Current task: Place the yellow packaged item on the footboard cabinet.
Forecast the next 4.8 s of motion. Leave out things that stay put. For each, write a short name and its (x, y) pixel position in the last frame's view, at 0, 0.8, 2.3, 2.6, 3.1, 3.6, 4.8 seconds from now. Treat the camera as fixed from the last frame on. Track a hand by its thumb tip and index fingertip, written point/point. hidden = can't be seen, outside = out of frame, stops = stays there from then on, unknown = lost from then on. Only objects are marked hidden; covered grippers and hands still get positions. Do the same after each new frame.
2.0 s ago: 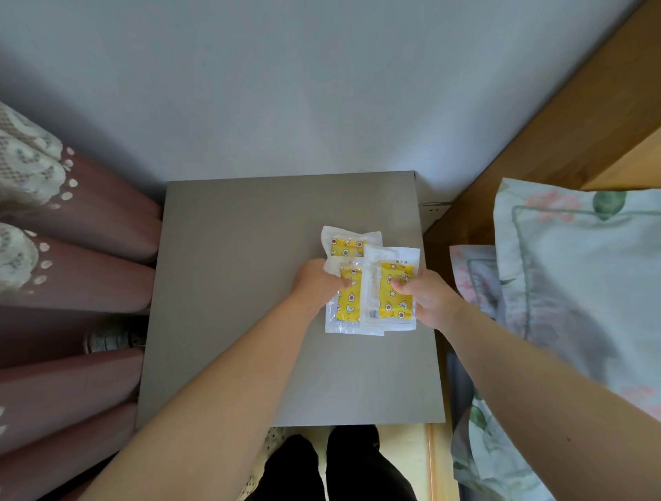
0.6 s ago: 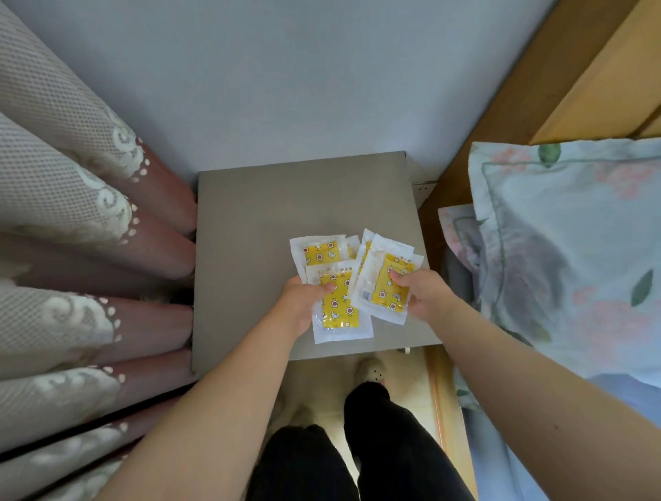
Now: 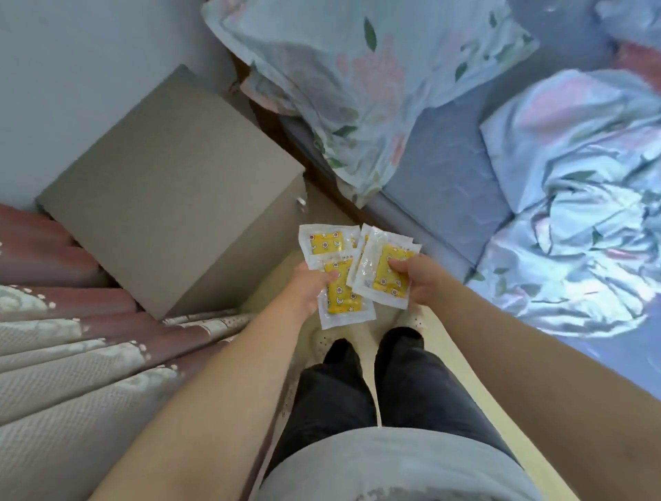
bunch of yellow-and-white packets: (336, 276) outside outside outside outside outside outside
bunch of yellow-and-white packets: (386, 268) outside outside outside outside outside outside
left hand: (338, 276)/(335, 263) outside outside outside outside outside outside
right hand: (385, 265)/(386, 259) outside outside outside outside outside outside

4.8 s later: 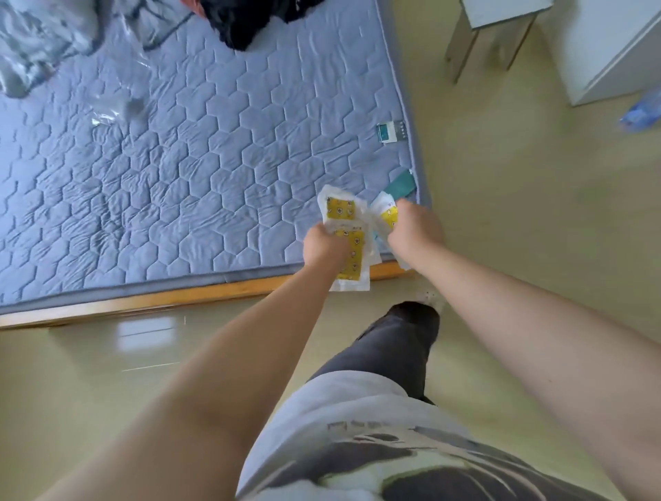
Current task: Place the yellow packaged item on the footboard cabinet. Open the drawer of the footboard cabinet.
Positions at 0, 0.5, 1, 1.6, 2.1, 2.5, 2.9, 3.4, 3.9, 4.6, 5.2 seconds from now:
bunch of yellow-and-white packets: (346, 239) (467, 87) outside outside outside outside outside outside outside stops
bunch of yellow-and-white packets: (388, 220) (518, 38) outside outside outside outside outside outside outside stops
left hand: (336, 245)/(343, 235) (461, 88)/(460, 81) outside outside outside outside outside outside outside outside outside
right hand: (406, 226)/(399, 215) (539, 30)/(536, 23) outside outside outside outside outside outside outside outside outside

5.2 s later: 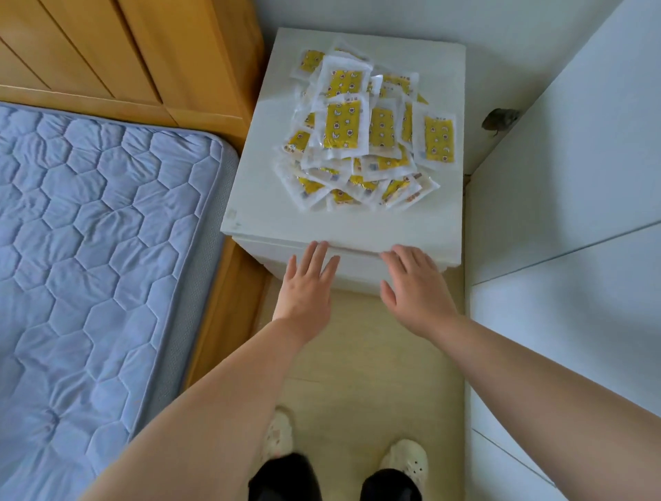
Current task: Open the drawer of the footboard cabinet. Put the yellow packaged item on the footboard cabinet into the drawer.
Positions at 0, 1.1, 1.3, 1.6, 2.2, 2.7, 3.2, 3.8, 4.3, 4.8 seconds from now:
bunch of yellow-and-white packets: (434, 138) (434, 138) (434, 138) (434, 138) (434, 138) (434, 138) (434, 138) (434, 138) (434, 138) (421, 131)
white cabinet drawer: (346, 264) (346, 264) (342, 261) (338, 271) (326, 304) (324, 291) (343, 273) stops
left hand: (323, 285)/(334, 246) (339, 278)/(343, 244) (340, 283)/(341, 250) (334, 313)/(335, 287) (339, 401)/(326, 382) (334, 422)/(317, 407) (339, 408)/(332, 413) (337, 247)/(337, 205) (363, 207)/(353, 165) (366, 208)/(358, 167)
right hand: (385, 280)/(388, 261) (381, 282)/(384, 250) (382, 284)/(383, 255) (374, 316)/(372, 293) (373, 415)/(368, 401) (376, 430)/(371, 426) (369, 416)/(372, 407) (404, 257)/(412, 228) (430, 190)/(443, 172) (396, 120)/(415, 135)

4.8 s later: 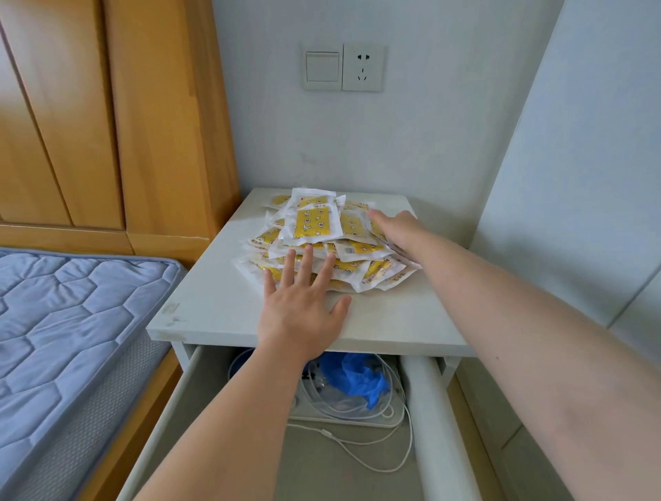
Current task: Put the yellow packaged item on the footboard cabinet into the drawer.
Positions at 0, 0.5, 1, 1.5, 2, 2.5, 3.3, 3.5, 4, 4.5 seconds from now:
bunch of yellow-and-white packets: (313, 218) (313, 218) (313, 218) (313, 218) (313, 218) (320, 231) (281, 207) (297, 224) (299, 220) (331, 232)
bunch of yellow-and-white packets: (388, 236) (393, 240) (395, 241) (407, 231) (418, 245) (415, 245) stops
left hand: (347, 289)/(333, 246) (346, 288)/(330, 244) (347, 288)/(329, 242) (346, 288)/(327, 241) (326, 250)/(325, 222) (321, 229)/(312, 219) (284, 196)/(267, 202) (299, 206)/(277, 225) (294, 199)/(289, 208) (337, 219)/(313, 220)
right hand: (364, 208)/(384, 232) (373, 229)/(388, 236) (371, 242)/(394, 239) (400, 225)/(399, 226) (412, 235)/(417, 239) (410, 237)/(413, 236) stops

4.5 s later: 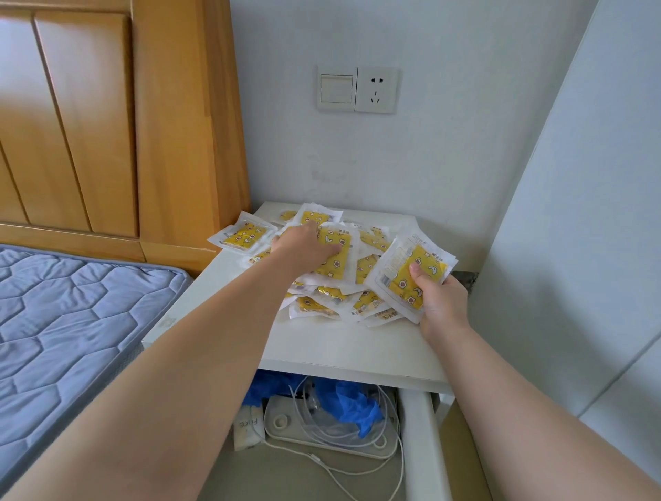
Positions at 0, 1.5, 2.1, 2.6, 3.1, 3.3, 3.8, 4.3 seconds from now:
bunch of yellow-and-white packets: (333, 253) (330, 262) (318, 355) outside outside outside outside outside
bunch of yellow-and-white packets: (412, 274) (415, 280) (398, 374) outside outside outside outside outside
left hand: (338, 240)/(315, 240) (341, 257)/(333, 226) (327, 325)/(304, 310) outside/(255, 466) outside outside outside outside
right hand: (407, 264)/(410, 261) (409, 267)/(416, 265) (390, 361)/(385, 352) outside outside outside outside outside

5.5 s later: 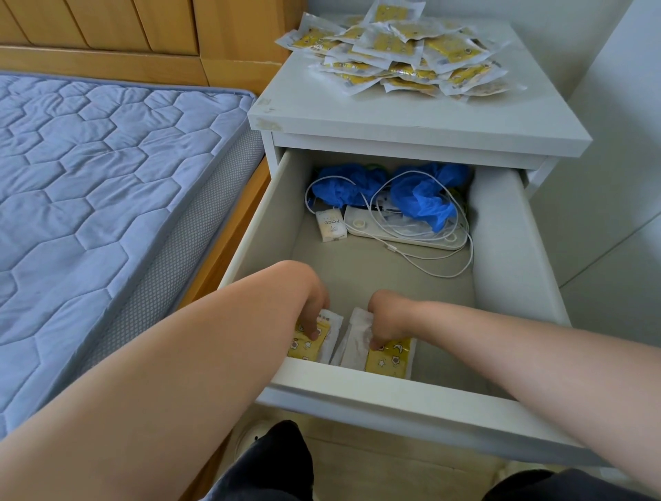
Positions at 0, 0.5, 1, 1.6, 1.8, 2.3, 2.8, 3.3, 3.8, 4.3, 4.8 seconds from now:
bunch of yellow-and-white packets: (313, 339) (308, 334) (299, 331) (299, 331) (299, 331) hidden hidden hidden hidden hidden hidden
bunch of yellow-and-white packets: (378, 348) (358, 340) (354, 340) (354, 340) (354, 340) hidden hidden hidden hidden hidden hidden
single yellow-and-white packet: (454, 49) (454, 49) (454, 49) (454, 49) (454, 49) (454, 49) (455, 53) (454, 58) (506, 4) (423, 29) (410, 33)
left hand: (317, 335)/(315, 320) (295, 329)/(303, 305) (341, 294)/(337, 279) (387, 124)/(400, 117) (398, 94)/(382, 58) (418, 72)/(398, 33) (421, 69)/(406, 30) (415, 60)/(399, 50) (418, 61)/(401, 43) (409, 66)/(389, 38) (413, 69)/(392, 42)
right hand: (367, 345)/(375, 325) (351, 341)/(363, 299) (358, 322)/(366, 285) (480, 147)/(464, 136) (484, 86)/(515, 64) (491, 26)/(506, 12) (447, 57)/(461, 43) (447, 48)/(460, 68) (509, 9)/(506, 18) (436, 25)/(454, 27) (397, 27)/(430, 23)

